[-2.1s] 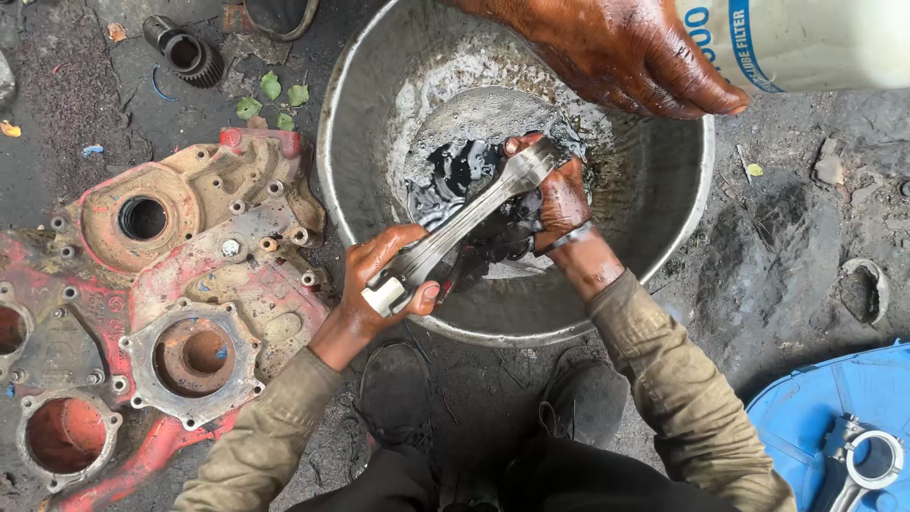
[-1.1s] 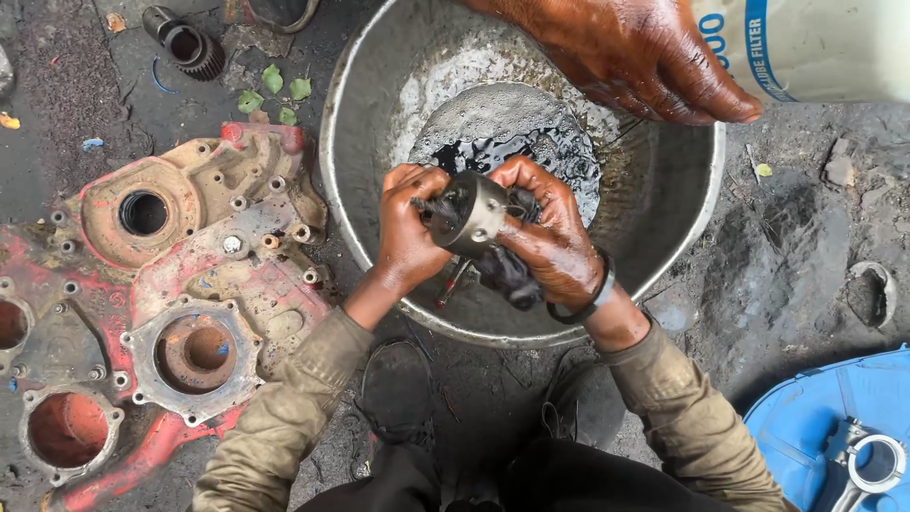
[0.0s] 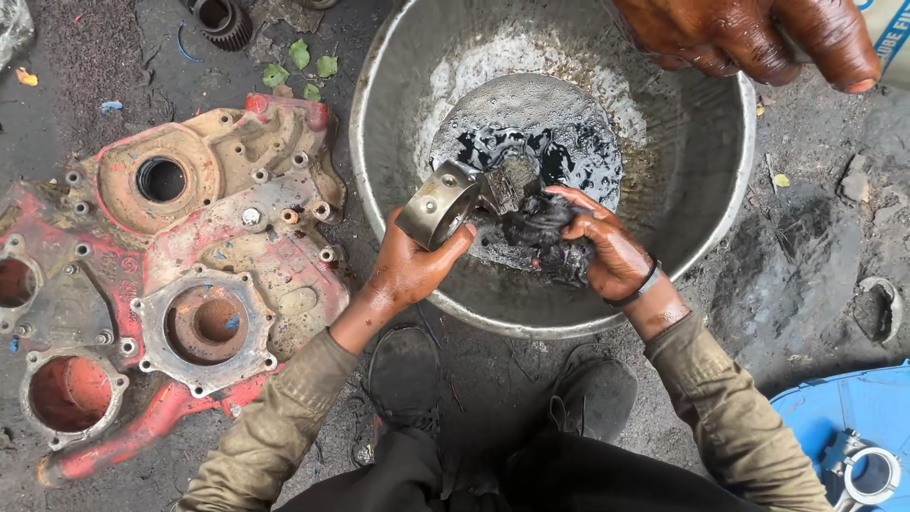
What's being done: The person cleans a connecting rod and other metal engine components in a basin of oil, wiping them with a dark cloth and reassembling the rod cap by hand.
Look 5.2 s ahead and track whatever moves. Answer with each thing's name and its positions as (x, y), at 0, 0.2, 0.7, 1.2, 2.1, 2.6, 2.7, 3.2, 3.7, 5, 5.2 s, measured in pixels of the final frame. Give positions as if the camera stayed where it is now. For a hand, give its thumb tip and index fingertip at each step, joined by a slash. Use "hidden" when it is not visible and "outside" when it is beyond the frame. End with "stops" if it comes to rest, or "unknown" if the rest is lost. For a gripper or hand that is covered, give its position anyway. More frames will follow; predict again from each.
steel connecting rod: (458, 203) (471, 208) (475, 206) (476, 171) (456, 177) (434, 178) (448, 183) (471, 176) (496, 166) (512, 235) (496, 212)
dark oily cloth: (547, 235) (570, 237) (559, 210) (501, 210) (504, 202) (470, 208) (491, 212) (514, 198) (528, 172) (531, 155) (517, 146)
left hand: (472, 230)/(466, 222) (477, 237)/(468, 228) (504, 226)/(498, 226) (454, 192)/(497, 195) (457, 159)/(479, 154) (367, 136)/(408, 128) (393, 141)/(453, 147) (437, 141)/(472, 137) (495, 164)/(505, 146) (526, 292)/(509, 209) (512, 257)/(478, 196)
right hand: (567, 242)/(555, 204) (583, 202)/(578, 190) (544, 170)/(545, 144) (448, 233)/(433, 207) (455, 173)/(475, 207) (469, 257)/(445, 233) (496, 250)/(480, 229) (538, 218)/(523, 199) (508, 179)/(528, 111) (527, 168)/(518, 163) (530, 218)/(518, 180)

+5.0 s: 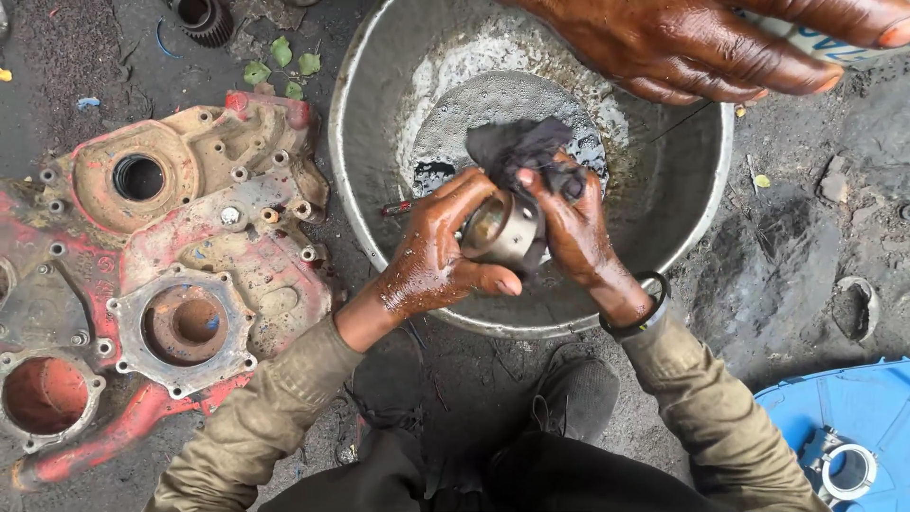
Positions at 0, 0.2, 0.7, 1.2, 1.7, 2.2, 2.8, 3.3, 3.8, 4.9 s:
steel connecting rod: (505, 232) (488, 208) (409, 146) (418, 172) (423, 176) (417, 193) (404, 201) (439, 185) (479, 219) (455, 270)
dark oily cloth: (523, 151) (508, 141) (445, 211) (451, 252) (457, 260) (509, 268) (542, 215) (534, 252) (558, 162) (472, 170)
left hand: (519, 291)/(501, 206) (505, 255)/(470, 192) (370, 161)/(373, 105) (383, 109)/(404, 117) (371, 132)/(351, 73) (284, 106)/(368, 127) (243, 96)/(363, 125) (343, 115)/(465, 132) (480, 232)/(482, 201) (397, 183)/(460, 190)
right hand: (519, 164)/(510, 159) (523, 214)/(510, 176) (439, 269)/(450, 217) (468, 293)/(451, 266) (482, 318)/(475, 282) (500, 287)/(491, 217) (530, 227)/(505, 205) (490, 256)/(493, 229) (545, 180)/(542, 155) (462, 233)/(454, 202)

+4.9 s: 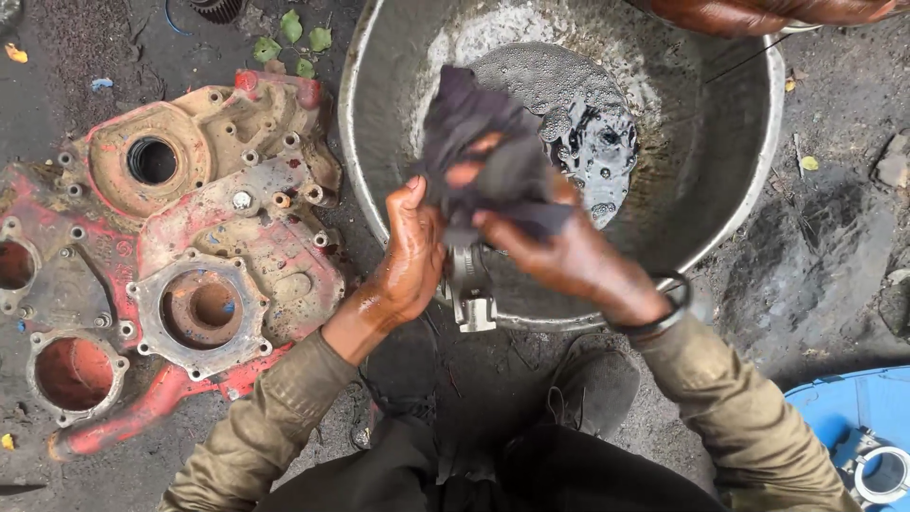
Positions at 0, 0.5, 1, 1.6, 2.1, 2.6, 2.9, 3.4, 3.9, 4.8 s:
steel connecting rod: (466, 263) (440, 219) (450, 239) (466, 230) (488, 278) (489, 248) (648, 298) (847, 462) (780, 441) (767, 402)
dark oily cloth: (486, 156) (598, 138) (564, 134) (571, 155) (564, 234) (570, 268) (567, 228) (567, 228) (567, 228) (553, 225)
left hand: (406, 172)/(474, 178) (418, 172)/(478, 207) (439, 191)/(470, 230) (488, 251)/(460, 220) (488, 308)/(469, 254) (499, 284)/(467, 241) (576, 305)/(622, 241) (398, 195)/(413, 144) (422, 214)/(431, 170) (537, 193)/(535, 198)
right hand: (472, 226)/(464, 193) (583, 175)/(582, 125) (536, 157)/(544, 90) (513, 195)/(512, 137) (579, 278)/(545, 253) (554, 298)/(564, 277) (593, 303)/(532, 261) (804, 429)/(784, 423) (767, 437)/(776, 453) (530, 271)/(539, 225)

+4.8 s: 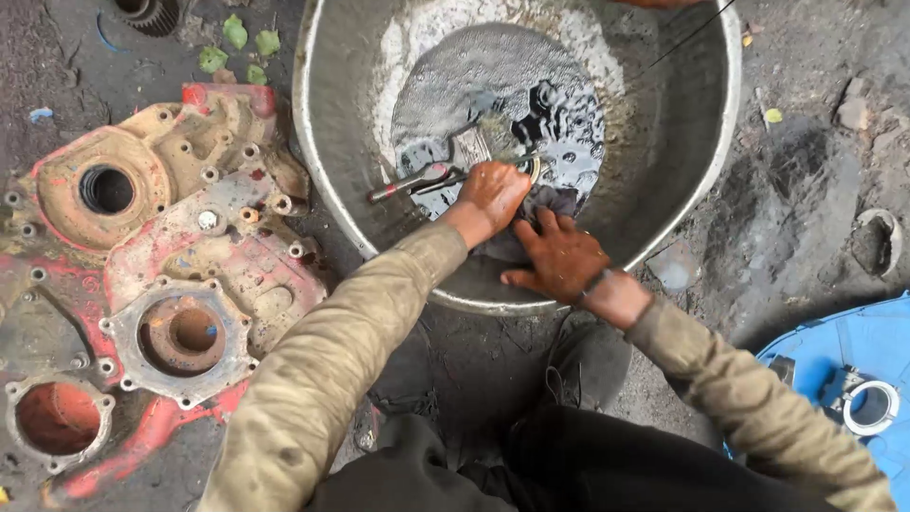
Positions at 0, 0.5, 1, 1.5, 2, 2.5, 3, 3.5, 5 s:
dark oily cloth: (533, 220) (561, 174) (516, 212) (458, 129) (511, 146) (496, 157) (510, 134) (507, 195) (515, 205)
semicircular rod cap with bolts: (529, 171) (493, 188) (434, 188) (443, 187) (434, 176) (434, 169) (477, 207) (449, 208) (390, 151)
left hand: (513, 191)/(512, 196) (502, 176)/(496, 194) (426, 154)/(454, 168) (458, 166)/(470, 189) (439, 182)/(425, 202) (458, 197)/(443, 179) (484, 243)/(473, 223) (464, 230)/(458, 205) (357, 133)/(413, 139)
right hand: (518, 269)/(520, 222) (602, 177)/(593, 142) (518, 229)/(510, 194) (456, 167)/(460, 141) (504, 141)/(520, 136) (497, 183)/(501, 134) (503, 116)/(502, 123) (507, 212)/(493, 167) (512, 215)/(503, 189)

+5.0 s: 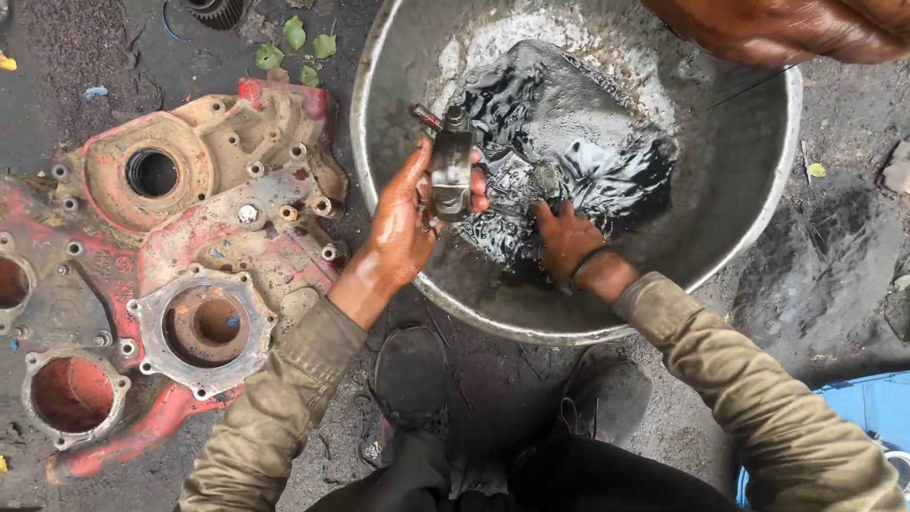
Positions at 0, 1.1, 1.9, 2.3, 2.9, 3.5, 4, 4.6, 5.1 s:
dark oily cloth: (552, 228) (564, 226) (500, 227) (490, 239) (530, 243) (511, 262) (534, 210) (537, 211) (552, 182)
semicircular rod cap with bolts: (451, 168) (436, 161) (494, 164) (481, 192) (442, 185) (487, 189) (449, 210) (452, 211) (501, 202)
left hand: (418, 143)/(471, 156) (426, 129)/(451, 134) (479, 144)/(462, 159) (495, 171)/(508, 193) (407, 111)/(442, 182) (509, 186)/(483, 174) (442, 153)/(467, 172) (424, 146)/(467, 179) (484, 172)/(494, 206)
right hand: (547, 236)/(542, 209) (558, 255)/(548, 215) (506, 209)/(493, 200) (508, 270)/(480, 228) (540, 248)/(536, 223) (512, 249)/(485, 209) (553, 216)/(543, 179) (535, 220)/(539, 193) (562, 151)/(560, 134)

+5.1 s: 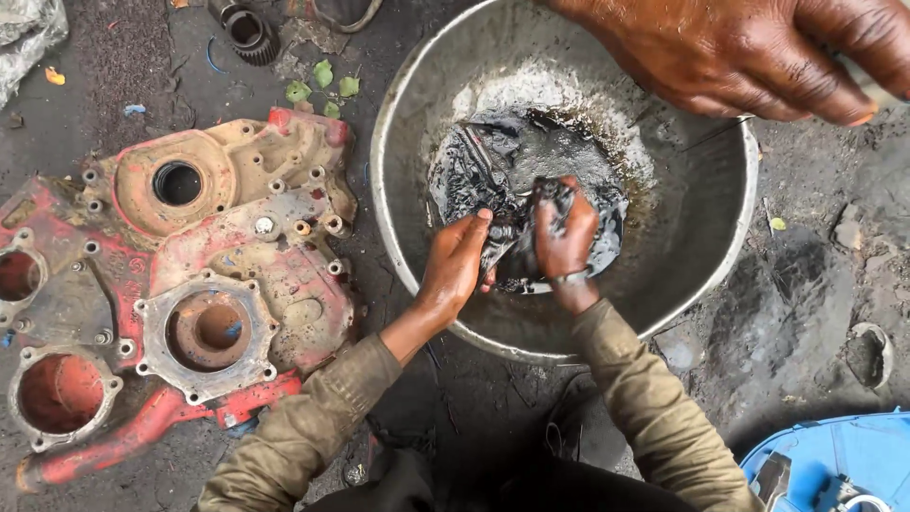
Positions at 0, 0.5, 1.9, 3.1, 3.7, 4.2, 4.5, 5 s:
dark oily cloth: (540, 228) (532, 260) (469, 225) (462, 187) (553, 252) (554, 222) stops
semicircular rod cap with bolts: (496, 242) (490, 254) (464, 193) hidden (426, 223) (502, 241) (594, 229) (561, 240)
left hand: (482, 216)/(490, 245) (505, 265)/(484, 252) (427, 183)/(476, 190) (418, 171)/(443, 172) (410, 165)/(441, 214) (489, 213)/(513, 224) (454, 227)/(471, 235) (487, 262)/(473, 221)
right hand: (548, 201)/(546, 186) (528, 274)/(529, 242) (478, 278)/(467, 225) (466, 230)/(480, 181) (540, 278)/(537, 236) (520, 214)/(492, 216) (653, 182)/(599, 229) (574, 238)/(571, 243)

